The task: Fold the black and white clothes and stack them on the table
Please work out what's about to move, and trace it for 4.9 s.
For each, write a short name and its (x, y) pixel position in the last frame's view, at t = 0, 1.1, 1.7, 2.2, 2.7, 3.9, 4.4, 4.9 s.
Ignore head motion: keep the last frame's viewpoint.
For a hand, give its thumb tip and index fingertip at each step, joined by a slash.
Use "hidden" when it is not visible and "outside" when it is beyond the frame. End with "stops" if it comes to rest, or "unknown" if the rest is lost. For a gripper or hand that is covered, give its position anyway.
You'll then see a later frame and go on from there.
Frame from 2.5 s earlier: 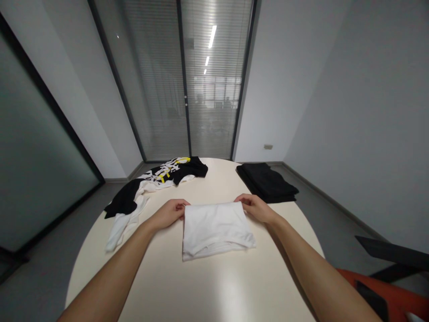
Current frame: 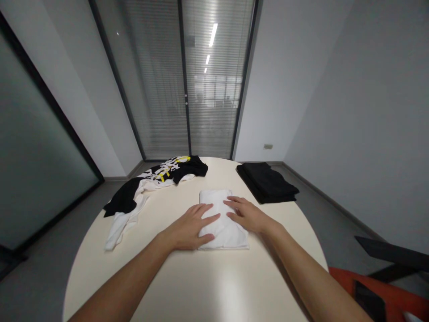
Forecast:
folded white shirt: (221, 220) (227, 221) (256, 171) (263, 174) (268, 176) stops
left hand: (212, 237)/(220, 215) (219, 230)/(219, 206) unknown
right hand: (228, 215)/(223, 202) (235, 201)/(235, 197) (255, 161)/(250, 156) unknown

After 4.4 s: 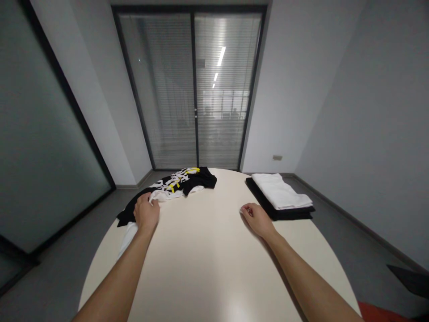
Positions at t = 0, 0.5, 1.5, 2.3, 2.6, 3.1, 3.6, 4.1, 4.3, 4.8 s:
black printed T-shirt: (168, 185) (168, 185) (196, 206) (219, 229) (219, 234) (223, 247) (227, 243) (216, 247) stops
left hand: (153, 199)/(150, 193) (142, 199)/(137, 199) (202, 212)/(201, 199) (216, 245)/(237, 241) (221, 246)/(229, 225) (211, 225)/(210, 208) (189, 211)/(195, 208) (180, 199)/(181, 204) (193, 208)/(193, 203) (194, 213)/(193, 213)
right hand: (243, 208)/(242, 211) (243, 209)/(242, 212) (242, 211)/(241, 212) (236, 227)/(227, 210) (240, 219)/(233, 222) (225, 226)/(232, 218) (258, 199)/(253, 201) (250, 206)/(242, 204) (237, 211)/(240, 211) (259, 202)/(258, 199)

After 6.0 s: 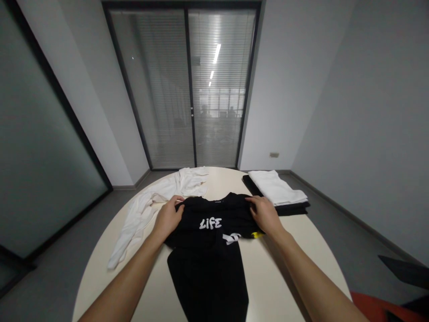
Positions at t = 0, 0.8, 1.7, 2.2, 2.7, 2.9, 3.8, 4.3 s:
black printed T-shirt: (210, 249) (210, 248) (210, 245) (211, 234) (210, 240) (210, 242) (209, 226) (209, 215)
left hand: (182, 205)/(183, 202) (180, 209)/(176, 199) (178, 189)/(178, 184) (194, 190)/(186, 170) (186, 213)/(179, 206) (182, 219)/(182, 209) (182, 212)/(184, 197) unknown
right hand: (252, 205)/(245, 199) (251, 204)/(248, 202) (252, 191)/(249, 188) (233, 186)/(235, 168) (233, 225)/(219, 221) (240, 233)/(231, 232) (238, 216)/(230, 207) (256, 202)/(252, 197)

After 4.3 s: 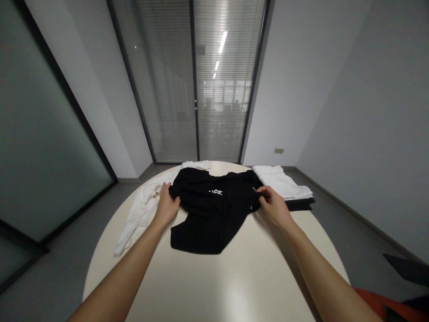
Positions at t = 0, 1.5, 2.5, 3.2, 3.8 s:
right hand: (259, 197)/(255, 192) (263, 192)/(259, 191) (262, 204)/(254, 206) (243, 224)/(238, 224) (246, 224)/(242, 225)

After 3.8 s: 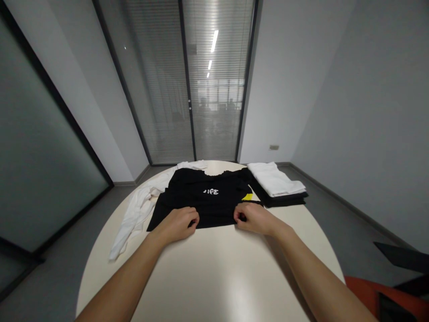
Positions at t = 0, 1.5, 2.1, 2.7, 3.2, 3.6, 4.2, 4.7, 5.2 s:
black printed T-shirt: (208, 200) (211, 226) (209, 238) (210, 237) (213, 241) (213, 240) (208, 238) (203, 238) (207, 240)
left hand: (194, 224)/(196, 226) (188, 277)/(193, 274) (215, 282)/(224, 225) (240, 316)/(242, 254) (195, 198)/(192, 192) (186, 200)/(179, 195) (168, 189)/(165, 181) (149, 177)/(144, 175) (198, 195)/(196, 186)
right hand: (241, 221)/(238, 222) (242, 289)/(239, 285) (240, 208)/(241, 201) (253, 205)/(259, 203) (252, 202)/(250, 197) (230, 213)/(232, 201) (230, 214)/(232, 200) (228, 212)/(226, 200) (228, 212)/(227, 200)

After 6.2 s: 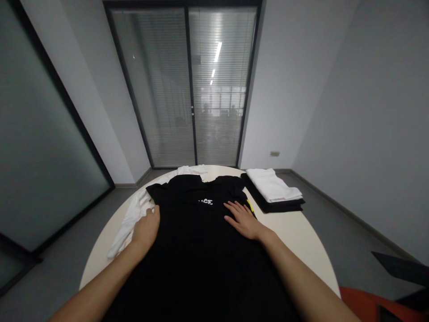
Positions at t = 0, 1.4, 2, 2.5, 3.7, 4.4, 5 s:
black printed T-shirt: (203, 245) (204, 236) (204, 235) (200, 229) (200, 225) (201, 227) (203, 237)
left hand: (153, 217)/(156, 212) (206, 209)/(202, 198) (208, 209)/(204, 198) (205, 204)/(204, 198) (196, 199)/(195, 192) (205, 204)/(206, 195) (209, 207)/(207, 199)

